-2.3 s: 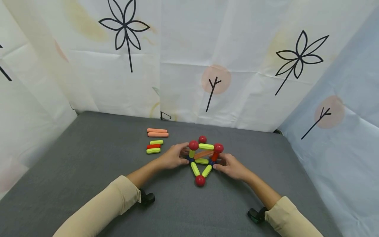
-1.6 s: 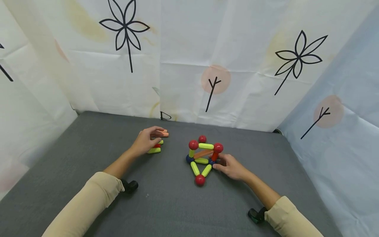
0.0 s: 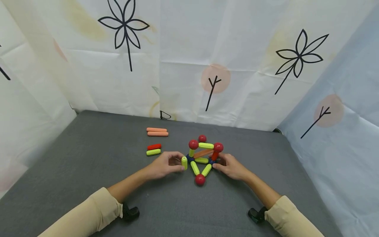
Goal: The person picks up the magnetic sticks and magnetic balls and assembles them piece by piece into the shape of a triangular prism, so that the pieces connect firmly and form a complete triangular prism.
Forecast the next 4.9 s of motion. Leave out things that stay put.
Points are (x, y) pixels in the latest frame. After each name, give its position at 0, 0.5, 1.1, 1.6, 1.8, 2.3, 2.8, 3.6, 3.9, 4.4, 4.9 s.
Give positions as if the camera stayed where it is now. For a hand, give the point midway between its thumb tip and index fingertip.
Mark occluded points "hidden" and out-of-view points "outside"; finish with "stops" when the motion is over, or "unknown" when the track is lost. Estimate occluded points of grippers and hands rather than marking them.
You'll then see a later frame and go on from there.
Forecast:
short yellow magnetic stick: (184, 163) (203, 173) (205, 176) stops
red magnetic ball: (203, 138) (203, 138) (203, 138) (203, 138) (203, 138) (202, 140) (196, 126) (206, 158) (209, 167) stops
left hand: (184, 165) (203, 175) (188, 168) (188, 139) (194, 138) (203, 141) (195, 123) (206, 159) (209, 167) (201, 161) (162, 131)

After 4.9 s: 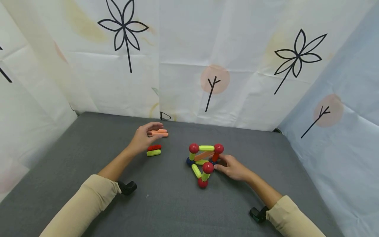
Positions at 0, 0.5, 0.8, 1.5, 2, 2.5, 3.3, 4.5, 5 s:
long peach magnetic stick: (158, 134) (159, 135) (158, 135) (167, 130) (184, 158) (194, 165) (198, 169) stops
short yellow magnetic stick: (153, 153) (153, 153) (153, 153) (153, 153) (153, 153) (153, 153) (153, 153) (180, 158) (199, 162)
left hand: (161, 131) (154, 132) (155, 135) (161, 129) (186, 161) (196, 169) (179, 159) (179, 161) (199, 165)

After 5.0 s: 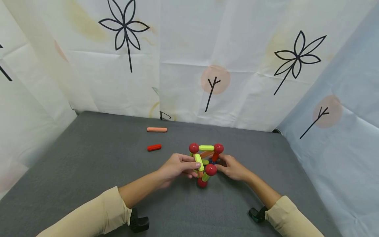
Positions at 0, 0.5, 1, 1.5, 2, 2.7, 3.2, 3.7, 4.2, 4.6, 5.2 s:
short yellow magnetic stick: (205, 177) (205, 177) (205, 177) (205, 177) (195, 174) (190, 161) stops
red magnetic ball: (211, 170) (211, 170) (211, 170) (211, 170) (199, 167) (193, 154) stops
long peach magnetic stick: (200, 173) (200, 173) (200, 173) (200, 173) (193, 162) hidden hidden hidden hidden hidden hidden
short yellow magnetic stick: (199, 162) (202, 158) (202, 158) (201, 157) (198, 154) (200, 145) stops
long peach magnetic stick: (157, 129) (157, 129) (157, 129) (157, 129) (157, 129) (157, 129) (157, 129) (157, 129) (159, 130) (158, 126) (174, 157)
left hand: (199, 165) (202, 160) (202, 162) (197, 164) (195, 177) (188, 166) (182, 158) (156, 128) (154, 128) (154, 127) (174, 159)

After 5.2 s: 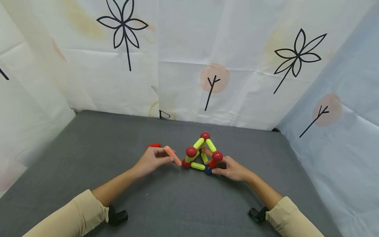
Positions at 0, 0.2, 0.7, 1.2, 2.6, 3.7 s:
long peach magnetic stick: (173, 156) (184, 165) (199, 167) (200, 165) (201, 160) (201, 160)
short red magnetic stick: (154, 145) (154, 145) (154, 145) (154, 145) (154, 145) (183, 140)
left hand: (174, 158) (183, 167) (200, 168) (200, 166) (166, 145) (180, 139)

